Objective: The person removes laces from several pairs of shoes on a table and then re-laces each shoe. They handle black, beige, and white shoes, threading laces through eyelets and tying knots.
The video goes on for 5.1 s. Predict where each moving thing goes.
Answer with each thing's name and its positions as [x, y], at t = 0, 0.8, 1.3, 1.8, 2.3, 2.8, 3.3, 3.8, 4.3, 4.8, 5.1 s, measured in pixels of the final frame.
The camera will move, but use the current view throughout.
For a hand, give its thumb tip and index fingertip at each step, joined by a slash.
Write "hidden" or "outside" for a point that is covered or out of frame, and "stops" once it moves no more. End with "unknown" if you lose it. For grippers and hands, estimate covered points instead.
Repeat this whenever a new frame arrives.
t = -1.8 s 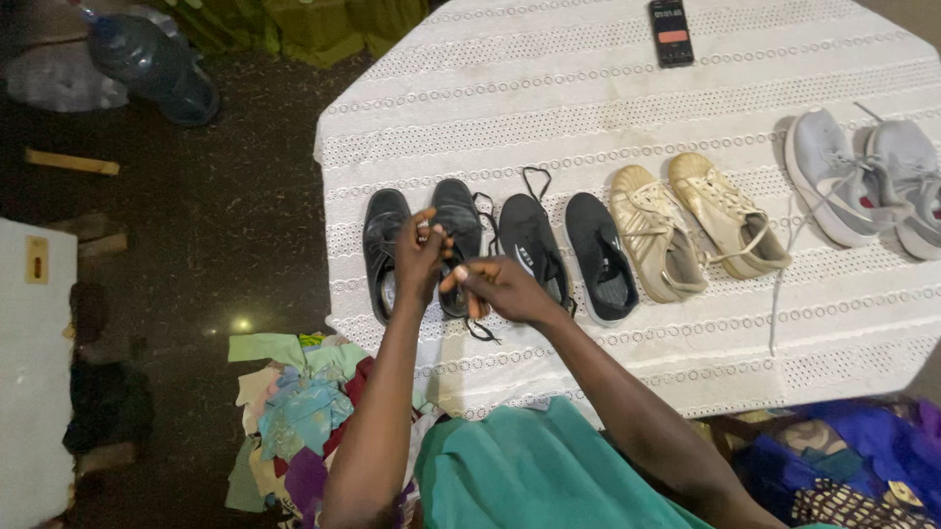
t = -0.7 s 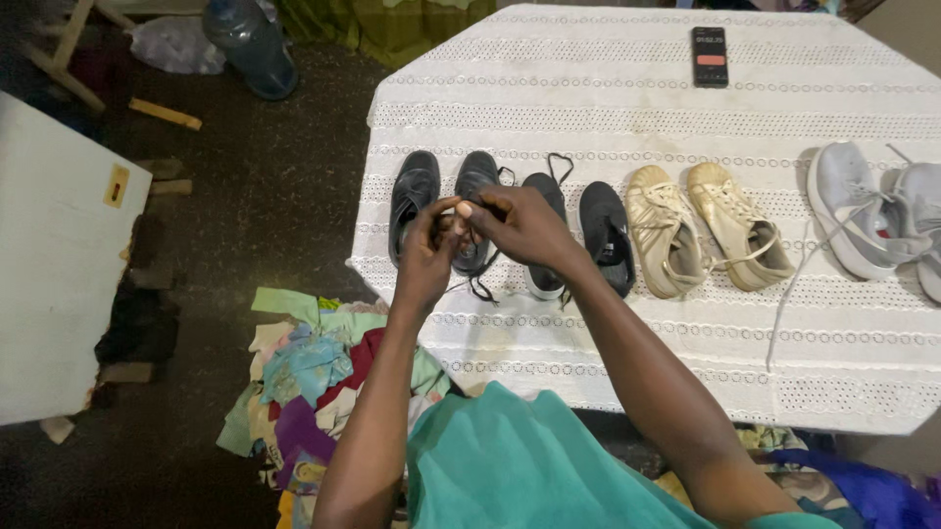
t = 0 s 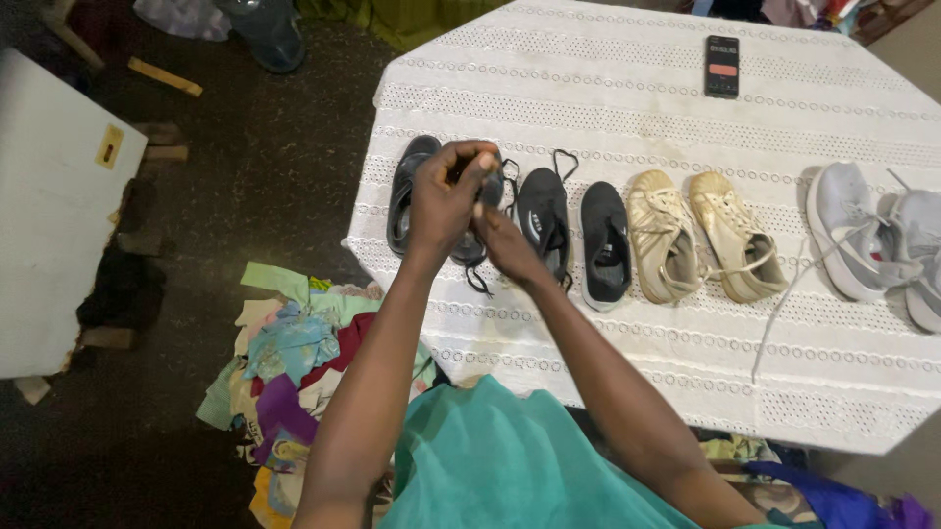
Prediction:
black shoelace: [482, 191] [376, 67] [366, 25] stops
black shoelace: [410, 176] [410, 176] [410, 176] [420, 168] [423, 170] [424, 175] [420, 174] [415, 164] [419, 154] [408, 147] [405, 143]
left hand: [492, 157]/[494, 149] [436, 110]/[443, 93] [416, 120]/[416, 120] [404, 187]/[402, 177] [405, 183]/[403, 180] [421, 174]/[424, 179] [410, 168]/[409, 174] [409, 166]/[406, 172] [403, 119]/[407, 124] [400, 116]/[406, 123] [394, 118]/[401, 126]
right hand: [474, 204]/[458, 214] [420, 242]/[416, 251] [427, 204]/[432, 202] [433, 168]/[430, 167] [434, 171]/[430, 176] [432, 175]/[428, 181] [429, 173]/[426, 181] [422, 140]/[417, 152] [433, 163]/[428, 175] [409, 203]/[407, 193] [406, 205]/[407, 196]

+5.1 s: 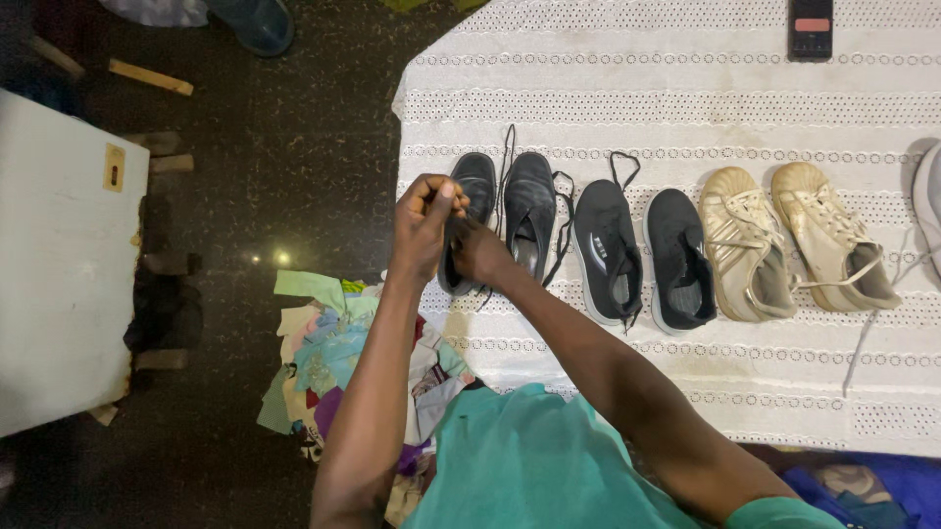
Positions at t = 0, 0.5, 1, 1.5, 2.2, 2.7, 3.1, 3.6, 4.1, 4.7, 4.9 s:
left hand: [449, 186]/[456, 192] [427, 198]/[431, 199] [443, 211]/[444, 214] [428, 213]/[406, 200] [462, 203]/[461, 200] [461, 208]/[461, 200] [466, 211]/[465, 208] [461, 211]/[462, 207] [474, 214]/[470, 206] stops
right hand: [456, 251]/[455, 240] [475, 221]/[467, 226] [480, 185]/[472, 191] [485, 178]/[479, 165] [475, 205]/[477, 198] [473, 209]/[478, 204] [480, 216]/[481, 206] [475, 205]/[477, 205] [492, 199]/[490, 196] [481, 199]/[484, 204] [481, 194]/[489, 196]

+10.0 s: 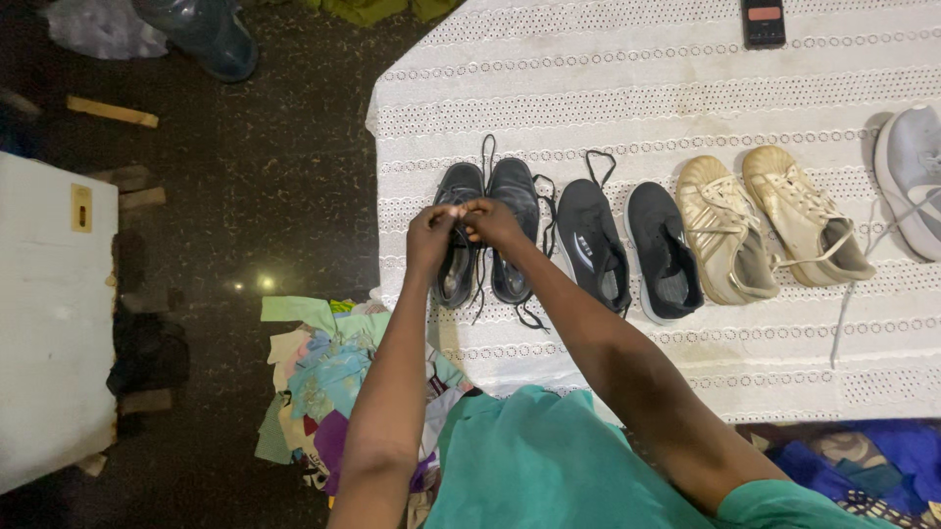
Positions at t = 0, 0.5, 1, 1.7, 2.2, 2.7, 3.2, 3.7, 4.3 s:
left hand: [451, 212]/[452, 211] [447, 212]/[448, 211] [451, 207]/[449, 207] [447, 224]/[448, 218] [448, 226]/[449, 216] [451, 230]/[446, 220] [449, 221]/[446, 217] [437, 215]/[432, 211] [395, 220]/[365, 201]
right hand: [464, 217]/[461, 215] [467, 205]/[465, 206] [467, 206]/[466, 193] [474, 204]/[473, 207] [471, 210]/[476, 202] [468, 226]/[465, 219] [466, 221]/[467, 221] [478, 201]/[479, 203] [503, 170]/[510, 142]

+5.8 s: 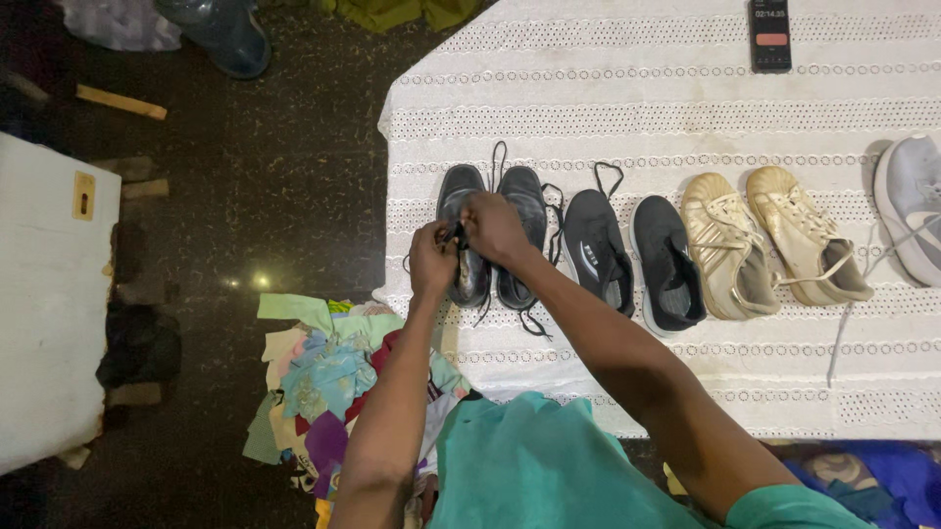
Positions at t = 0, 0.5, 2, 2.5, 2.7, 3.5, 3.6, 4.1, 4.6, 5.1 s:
black shoelace: [454, 228] [470, 211] [450, 219] [411, 190] [425, 199] [425, 199] [425, 199] [458, 202] [464, 197] [445, 211]
left hand: [453, 242]/[443, 223] [465, 213]/[461, 208] [440, 216]/[441, 210] [412, 220]/[392, 208] [450, 237]/[432, 211] [452, 243]/[439, 214] [457, 236]/[449, 211] [462, 189]/[456, 192] [462, 197]/[468, 202] [436, 230]/[421, 215]
right hand: [470, 223]/[467, 212] [473, 208]/[478, 202] [467, 228]/[475, 214] [465, 229]/[468, 203] [470, 237]/[464, 200] [466, 216]/[463, 205] [468, 215]/[466, 203] [472, 216]/[474, 203] [472, 177]/[468, 181] [466, 238]/[471, 204]

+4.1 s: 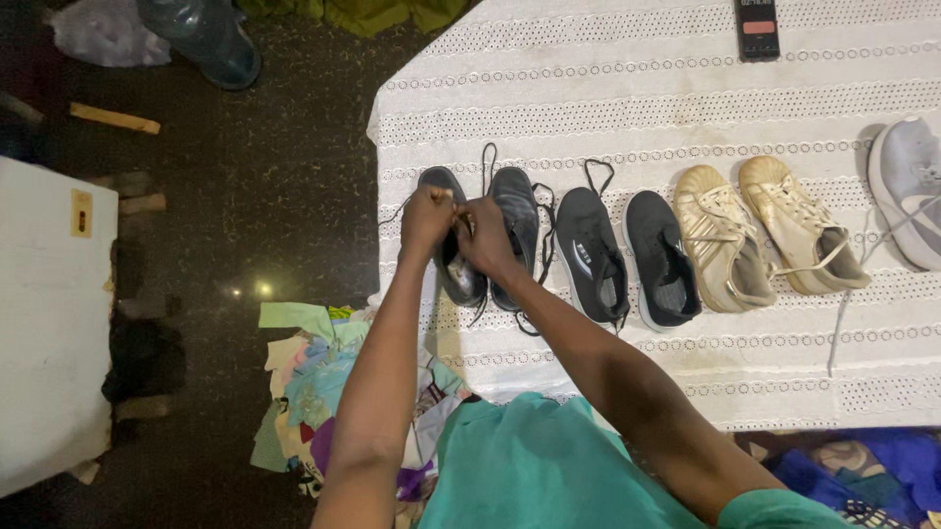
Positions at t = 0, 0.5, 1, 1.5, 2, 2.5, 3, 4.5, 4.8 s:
black shoelace: [445, 210] [451, 204] [434, 218] [445, 218] [435, 220] [431, 221] [419, 215] [429, 217] [434, 206]
left hand: [449, 196]/[445, 199] [449, 205]/[456, 209] [425, 238]/[410, 223] [453, 235]/[448, 216] [428, 218]/[426, 219] [428, 224]/[423, 224] [441, 232]/[444, 229] [427, 219]/[421, 235] [433, 196]/[430, 203]
right hand: [461, 223]/[462, 210] [459, 184]/[456, 188] [456, 246]/[459, 211] [466, 234]/[471, 211] [445, 228]/[444, 210] [438, 223]/[440, 217] [420, 216]/[426, 194] [453, 242]/[456, 221] [454, 234]/[453, 211]

